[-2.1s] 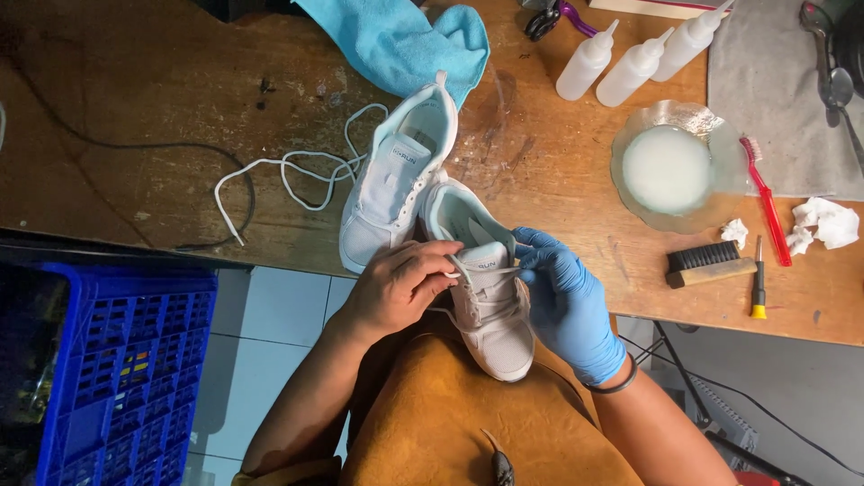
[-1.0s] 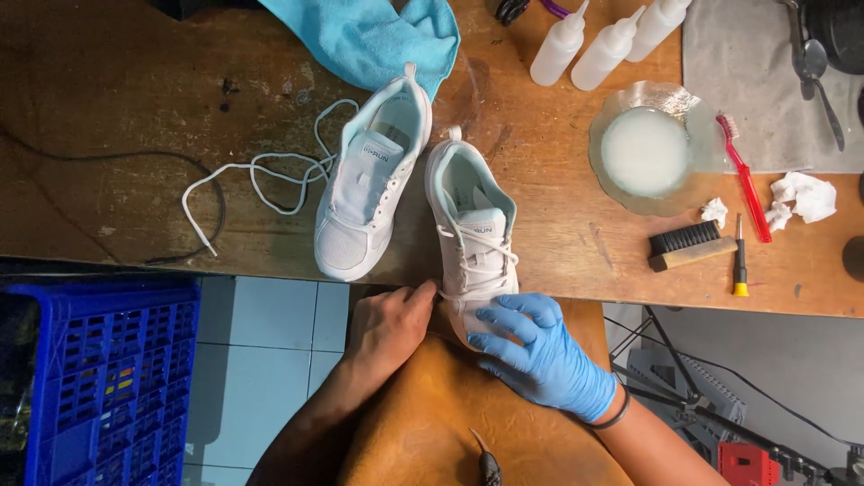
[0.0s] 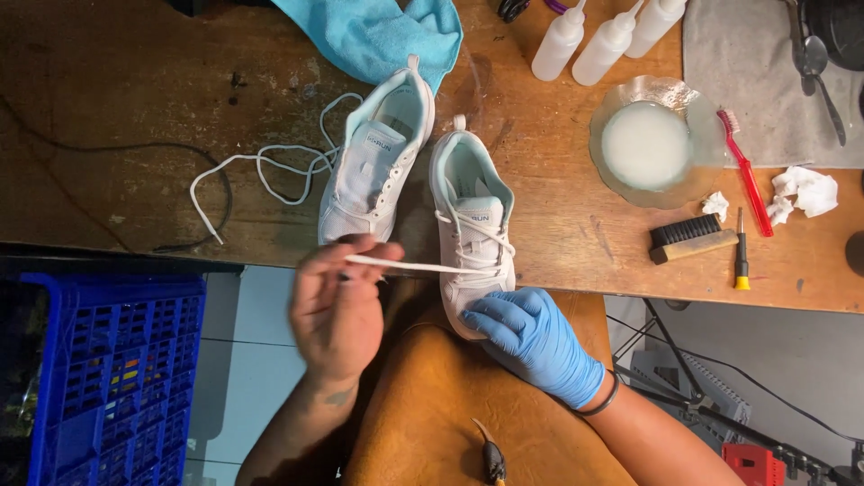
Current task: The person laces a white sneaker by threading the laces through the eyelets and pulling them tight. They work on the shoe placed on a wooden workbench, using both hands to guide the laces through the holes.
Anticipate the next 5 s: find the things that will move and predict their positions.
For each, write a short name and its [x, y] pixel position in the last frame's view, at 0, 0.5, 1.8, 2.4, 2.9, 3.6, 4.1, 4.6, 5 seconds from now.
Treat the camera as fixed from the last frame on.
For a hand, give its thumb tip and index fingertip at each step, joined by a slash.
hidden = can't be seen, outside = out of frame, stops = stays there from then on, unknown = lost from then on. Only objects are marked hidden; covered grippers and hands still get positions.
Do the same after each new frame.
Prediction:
white sneaker: [473, 232] [473, 235] [467, 236] [465, 215] [461, 218] [460, 233] [463, 232] [468, 229] [469, 223]
white shoelace: [439, 267] [319, 322] [458, 263] [454, 237] [454, 245] [522, 246] [548, 243] [613, 260] [505, 257]
left hand: [354, 274]/[349, 253] outside [440, 268]/[444, 263] [424, 250]/[446, 247] [426, 257]/[447, 259] [469, 297]/[461, 275] [449, 277]/[451, 281] [470, 282]/[467, 256] [471, 257]/[466, 268]
right hand: [482, 332]/[469, 318] [479, 326]/[469, 315] [480, 265]/[461, 261] [471, 242]/[458, 238] [468, 258]/[459, 250] [673, 208]/[674, 205] [783, 211]/[782, 218] outside/[863, 238] [507, 283]/[505, 270]

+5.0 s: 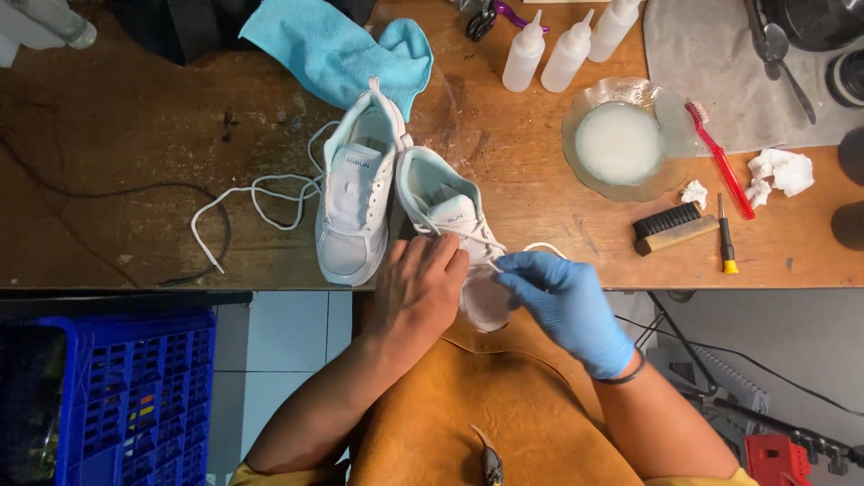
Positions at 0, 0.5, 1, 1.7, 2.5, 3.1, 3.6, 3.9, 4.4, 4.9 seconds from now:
white shoelace: [493, 257] [509, 237] [513, 237] [544, 222] [513, 234] [484, 245] [490, 238] [481, 257] [490, 242] [488, 242]
left hand: [458, 258]/[454, 269] [460, 253]/[463, 261] [475, 237]/[462, 257] [446, 218]/[455, 192] [454, 240]/[480, 242] [447, 202]/[438, 198] [463, 209]/[462, 194] [454, 205]/[454, 182] [474, 247]/[472, 254] [472, 243]/[479, 244]
right hand: [497, 281]/[494, 269] [485, 261]/[485, 258] [482, 266]/[486, 268] [811, 160]/[820, 141] unknown

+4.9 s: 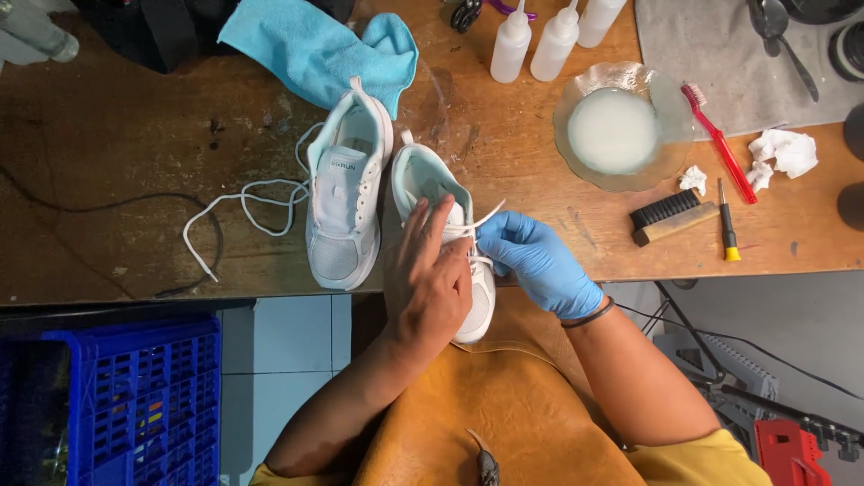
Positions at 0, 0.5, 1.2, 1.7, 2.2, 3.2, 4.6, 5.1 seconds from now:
white sneaker: [443, 232] [442, 233] [443, 245] [437, 250] [445, 247] [455, 250] [483, 259] [485, 259]
white shoelace: [478, 240] [478, 241] [384, 253] [383, 257] [373, 255] [504, 287] [500, 268] [494, 268]
left hand: [460, 244]/[467, 244] [463, 244]/[463, 247] [190, 247]/[204, 246] [210, 249]/[204, 238] [125, 237]/[106, 239] [437, 263]/[444, 257] [491, 221]/[505, 210] [489, 219]/[505, 211]
right hand: [475, 244]/[478, 239] [482, 264]/[487, 253] [485, 269]/[479, 264] [489, 255]/[470, 228] [496, 239]/[466, 211] [621, 378]/[636, 390] [519, 263]/[519, 263] [504, 262]/[503, 260]

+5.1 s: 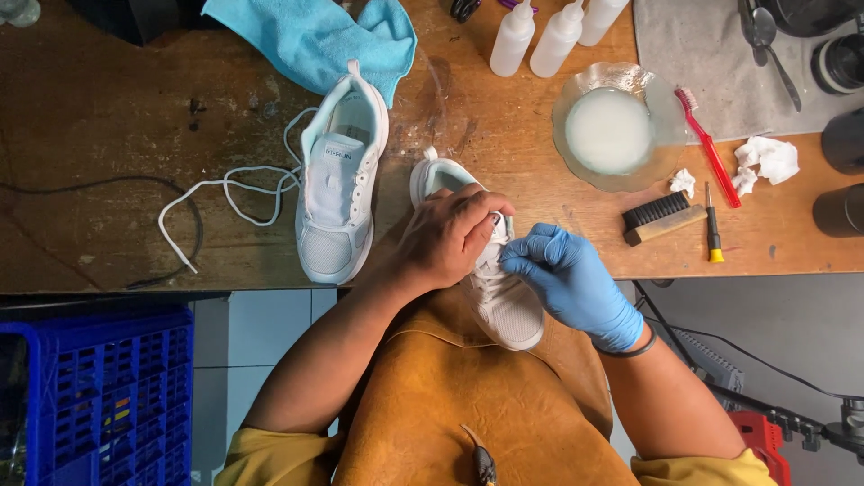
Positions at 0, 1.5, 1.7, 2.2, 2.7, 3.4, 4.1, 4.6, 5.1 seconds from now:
white sneaker: [486, 257] [481, 269] [473, 264] stops
white shoelace: [494, 266] [446, 290] [410, 309] [424, 265] [433, 268] [451, 279] [463, 287] [421, 278] [385, 284]
left hand: [493, 216]/[509, 208] [351, 316]/[376, 309] [246, 396]/[290, 402] [382, 279]/[378, 244] [386, 289]/[389, 284] [430, 278]/[427, 262] [432, 302]/[418, 316] [258, 257]/[292, 274] [187, 287]/[134, 240]
right hand: [504, 259]/[504, 257] [488, 242]/[469, 227] [484, 241]/[482, 235] [480, 241]/[483, 233] [479, 244]/[480, 231] [467, 248]/[477, 239] [476, 254]/[489, 243] [484, 252]/[489, 239] [487, 246]/[474, 226]

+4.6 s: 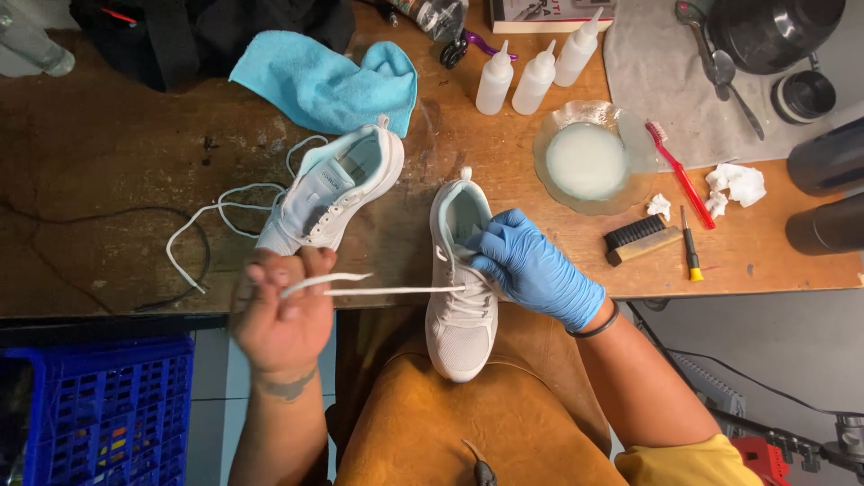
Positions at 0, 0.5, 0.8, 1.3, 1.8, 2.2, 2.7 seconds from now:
white sneaker: [462, 279] [457, 279] [453, 278] [450, 278] [449, 277] [452, 279] [443, 287]
white shoelace: [405, 290] [372, 298] [408, 296] [442, 301] [438, 297] [442, 299] [435, 308]
left hand: [255, 270]/[286, 286] [189, 298]/[144, 255] [343, 280]/[348, 268] [417, 282]/[419, 285] [420, 267]/[425, 270] [422, 271]/[423, 273] [418, 274]/[440, 255]
right hand: [465, 268]/[471, 257] [469, 263]/[457, 246] [469, 256]/[461, 238] [460, 275]/[455, 271] [455, 278]/[446, 268] [450, 277]/[448, 265] [447, 272]/[444, 270]

